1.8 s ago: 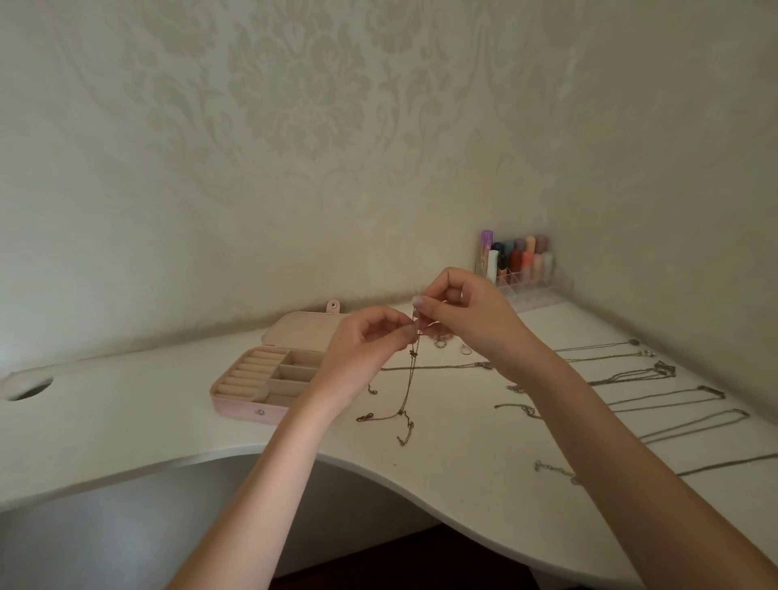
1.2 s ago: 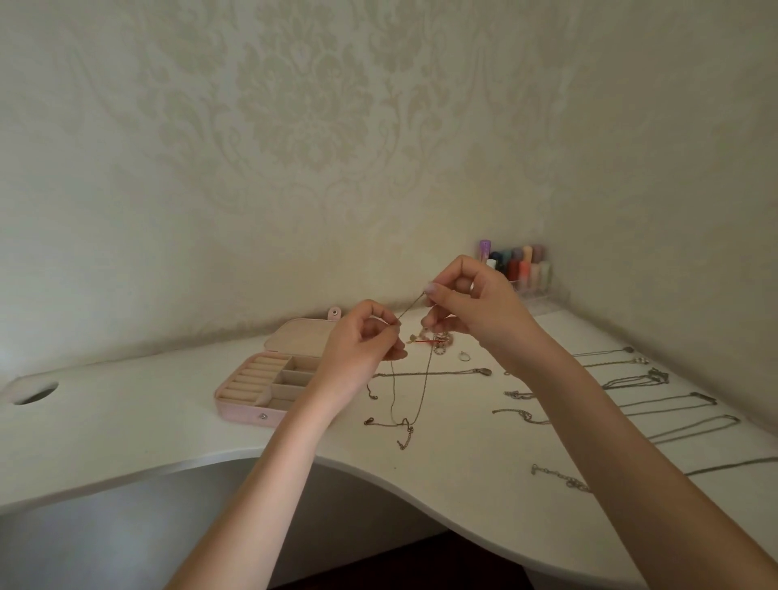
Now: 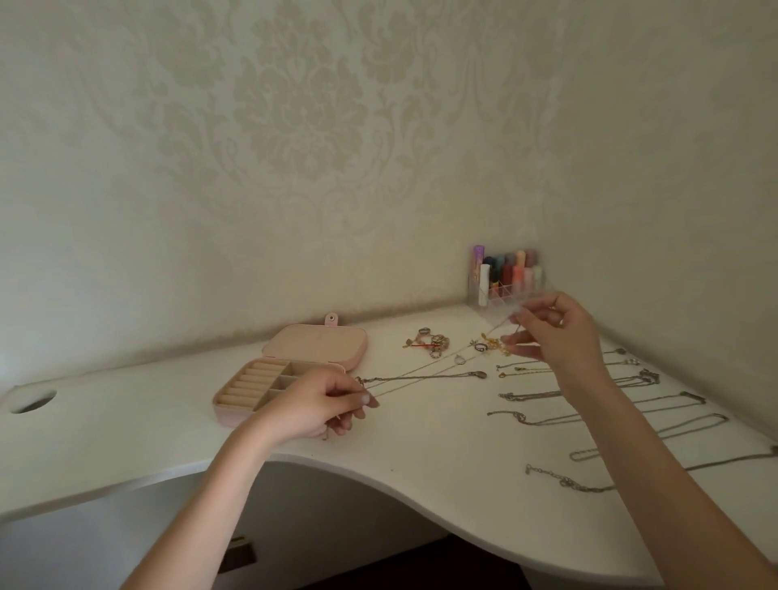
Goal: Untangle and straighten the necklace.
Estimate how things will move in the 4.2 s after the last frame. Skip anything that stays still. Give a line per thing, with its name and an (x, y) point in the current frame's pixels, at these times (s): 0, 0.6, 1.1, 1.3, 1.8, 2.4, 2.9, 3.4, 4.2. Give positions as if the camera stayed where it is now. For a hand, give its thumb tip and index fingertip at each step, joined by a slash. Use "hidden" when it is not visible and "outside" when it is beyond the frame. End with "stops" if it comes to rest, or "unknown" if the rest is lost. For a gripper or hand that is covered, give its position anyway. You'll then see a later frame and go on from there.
thin necklace with small charms: (432, 367) (425, 404) stops
pink beaded bracelet: (434, 343) (434, 343) (434, 343) (434, 343) (434, 343) (436, 341) (437, 339) (431, 322) (432, 324)
red cord bracelet: (418, 344) (418, 344) (418, 344) (418, 344) (418, 344) (418, 344) (420, 334) (423, 322) (409, 322)
left hand: (369, 397)/(377, 407) (359, 401)/(361, 407) (380, 392)/(383, 379) (405, 390)/(388, 358) (416, 391)/(397, 351) (451, 339)/(461, 331) (441, 345)/(429, 344) (423, 299)/(427, 308) (411, 301)/(416, 304)
right hand: (517, 312)/(525, 309) (494, 356)/(492, 355) (484, 355)/(480, 359) (460, 377)/(463, 368) (465, 376)/(477, 353) (512, 323)/(509, 318) (503, 321)/(505, 328) (441, 317)/(440, 311) (435, 310)/(427, 315)

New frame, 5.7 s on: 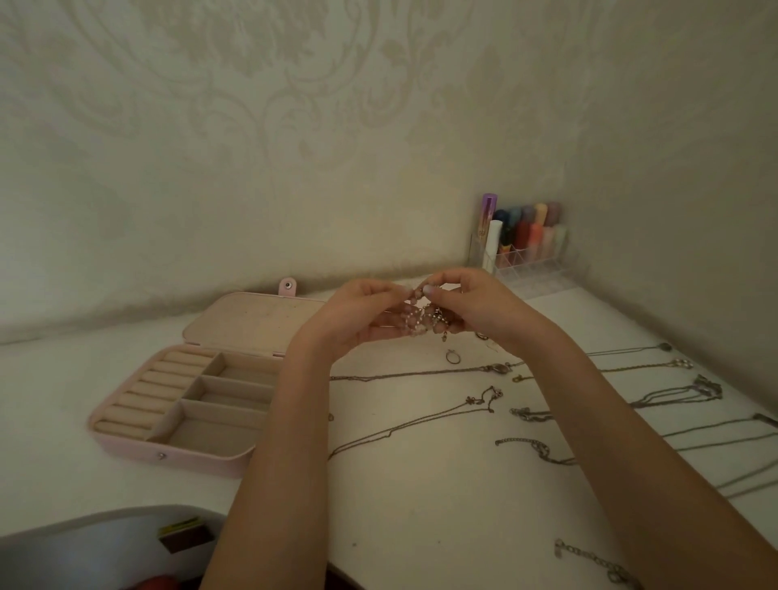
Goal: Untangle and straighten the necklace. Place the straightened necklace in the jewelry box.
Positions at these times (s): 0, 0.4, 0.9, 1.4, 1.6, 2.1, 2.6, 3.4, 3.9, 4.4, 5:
silver necklace with oval pendant: (411, 372) (411, 372) (411, 372) (411, 372) (411, 372) (411, 372) (411, 372) (411, 372) (411, 372) (411, 372) (401, 396)
pink beaded bracelet: (416, 319) (399, 332) (376, 342) stops
silver chain bracelet: (438, 320) (426, 349) (421, 336) (441, 318) (425, 315) (411, 290) (396, 297) stops
red cord bracelet: (387, 324) hidden hidden hidden hidden hidden (357, 321) stops
dark ring: (483, 334) (483, 334) (483, 334) (483, 334) (483, 334) hidden hidden (453, 321) stops
left hand: (411, 290)/(422, 300) (390, 303)/(400, 311) (362, 298)/(366, 301) (412, 290)/(416, 285) (432, 311)/(424, 287) (397, 290)/(413, 281) (377, 289)/(389, 294) (460, 337)/(443, 299) (493, 345)/(449, 307) (416, 403)/(382, 354) (339, 408)/(337, 331)
right hand: (419, 288)/(414, 294) (415, 308)/(409, 313) (400, 293)/(394, 283) (430, 285)/(425, 268) (421, 283)/(415, 267) (422, 292)/(413, 278) (410, 287)/(405, 286) (497, 334)/(447, 301) (519, 332)/(488, 307) (490, 369)/(455, 348) (478, 359)/(474, 348)

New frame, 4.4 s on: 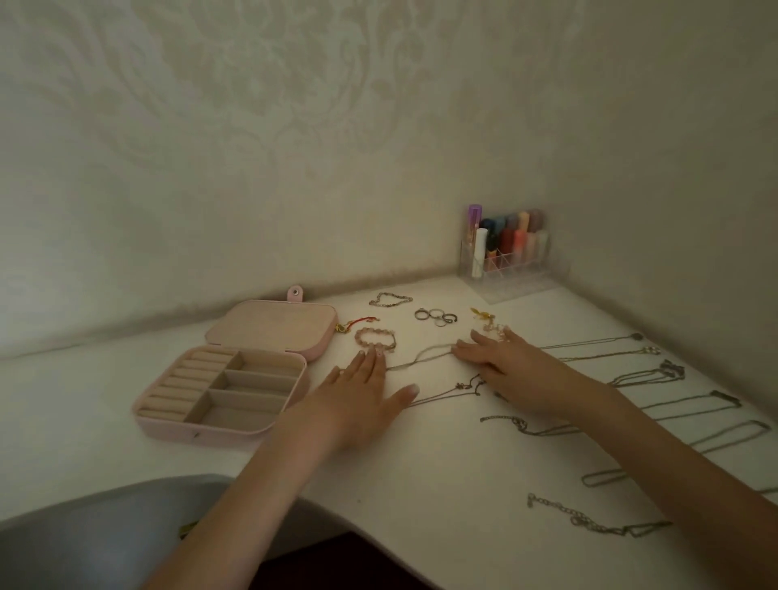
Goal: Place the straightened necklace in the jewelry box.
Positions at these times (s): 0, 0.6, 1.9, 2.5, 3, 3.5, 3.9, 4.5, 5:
thin necklace with small charms: (428, 399) (428, 399) (428, 399) (428, 399) (428, 399) (428, 399) (428, 399) (438, 389) (423, 369)
silver necklace with oval pendant: (416, 360) (401, 370) (297, 329) (257, 312) (218, 347) (269, 411) (274, 411) (282, 410) (282, 410)
left hand: (411, 388)/(382, 349) (344, 392)/(341, 327) (260, 364)/(284, 366) (239, 326)/(231, 330) (278, 383)/(275, 341) (268, 398)/(266, 396) (317, 390)/(335, 382) (420, 394)/(417, 363) (435, 396)/(425, 381)
right hand: (476, 359)/(446, 342) (466, 350)/(463, 342) (377, 245)/(379, 237) (294, 243)/(295, 241) (246, 303)/(245, 302) (307, 390)/(298, 391) (443, 397)/(437, 381) (439, 369)/(443, 375) (432, 324)/(434, 330)

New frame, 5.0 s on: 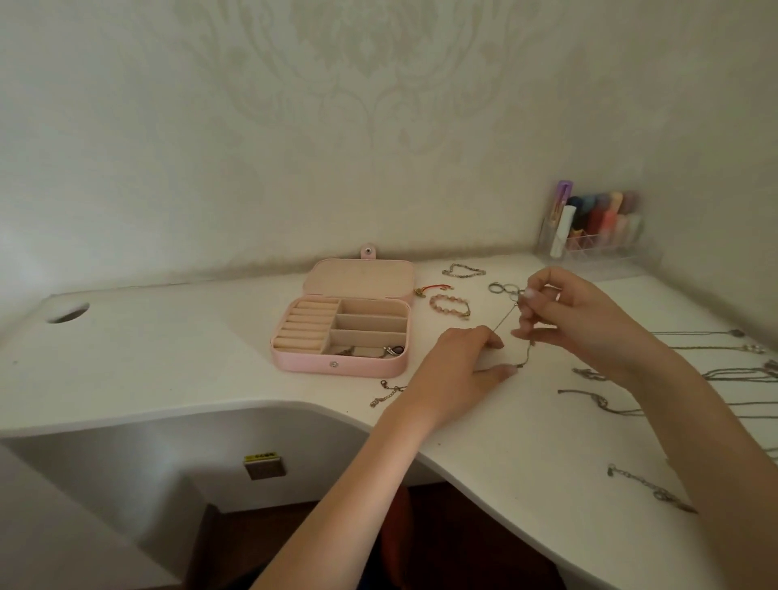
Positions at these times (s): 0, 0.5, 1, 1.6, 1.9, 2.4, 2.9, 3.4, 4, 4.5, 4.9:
thin necklace with small charms: (506, 335) (497, 320) (503, 319) (435, 297) (442, 299) (418, 319) (364, 296) (353, 318) hidden hidden hidden
left hand: (513, 363)/(501, 349) (481, 332)/(483, 349) (473, 342)/(487, 363) (371, 267)/(378, 292) (363, 308)/(368, 318) (340, 332)/(341, 340) (382, 334)/(389, 309) (321, 322)/(324, 321) (314, 342)/(343, 338) (350, 367)/(368, 361) (401, 372)/(413, 368)
right hand: (521, 293)/(523, 298) (535, 277)/(525, 245) (557, 266)/(555, 242) (522, 344)/(494, 349) (542, 328)/(542, 312) (523, 334)/(501, 333) (403, 281)/(376, 282) (405, 316)/(391, 329) (433, 331)/(372, 346) (536, 296)/(485, 292) (714, 317)/(694, 291)

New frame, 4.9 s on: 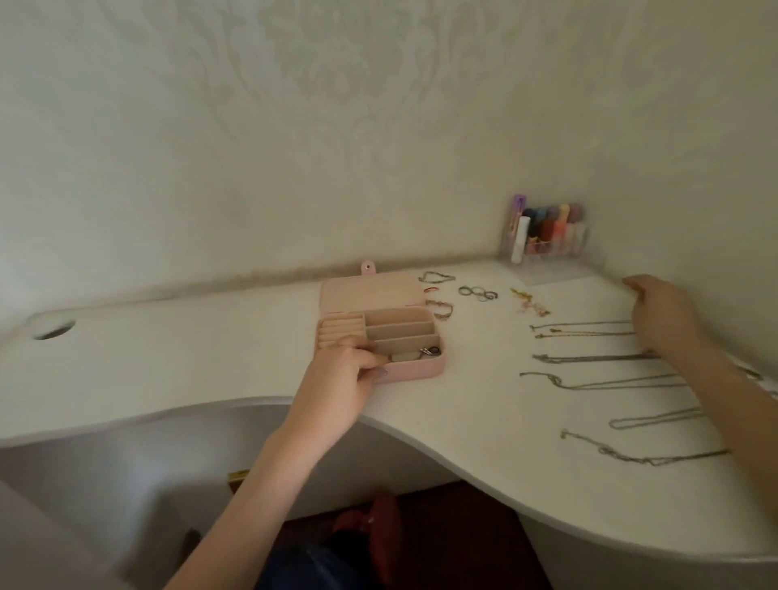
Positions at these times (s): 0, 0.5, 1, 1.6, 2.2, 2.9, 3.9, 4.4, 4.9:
fine silver necklace with small pendant: (590, 324) (590, 324) (602, 325) (455, 261) (409, 270) (387, 290) hidden hidden hidden
left hand: (382, 364)/(393, 360) (395, 364)/(406, 356) (393, 364)/(406, 357) (438, 286)/(458, 289) (373, 308)/(377, 298) (402, 328)/(382, 304) (410, 334)/(420, 330) (504, 333)/(517, 327) (500, 355)/(506, 357)
right hand: (647, 306)/(631, 285) (658, 309)/(649, 304) (666, 307)/(655, 298) (456, 212)/(445, 205) (427, 193)/(430, 189) (374, 244)/(371, 237) (479, 317)/(468, 308) (678, 329)/(654, 315) (657, 336)/(631, 314)

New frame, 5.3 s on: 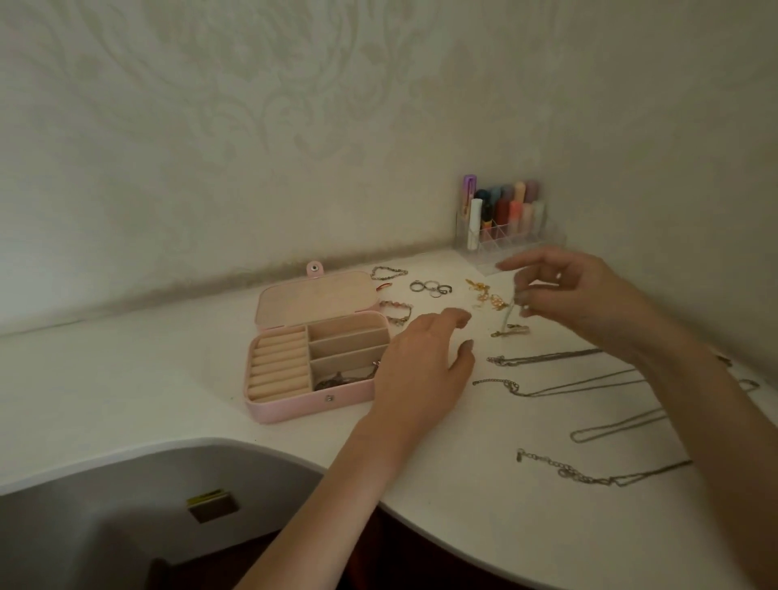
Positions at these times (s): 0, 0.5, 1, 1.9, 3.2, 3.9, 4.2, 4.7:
gold necklace with pearl pendant: (511, 313) (467, 315) (375, 274) (312, 301) (364, 373) stops
long doubled silver chain necklace: (565, 355) (565, 355) (565, 355) (565, 355) (565, 355) (609, 336) (537, 336) (486, 346)
left hand: (470, 339)/(469, 307) (444, 335)/(460, 327) (329, 336)/(335, 329) (335, 332)/(330, 324) (487, 371)/(488, 372) (511, 347)/(519, 349) (500, 327)/(492, 302) (459, 305)/(476, 311)
right hand: (513, 300)/(497, 270) (508, 290)/(505, 267) (432, 220)/(428, 192) (326, 278)/(302, 258) (650, 312)/(629, 306) (584, 292)/(571, 276) (495, 301)/(488, 278) (480, 291)/(461, 280)

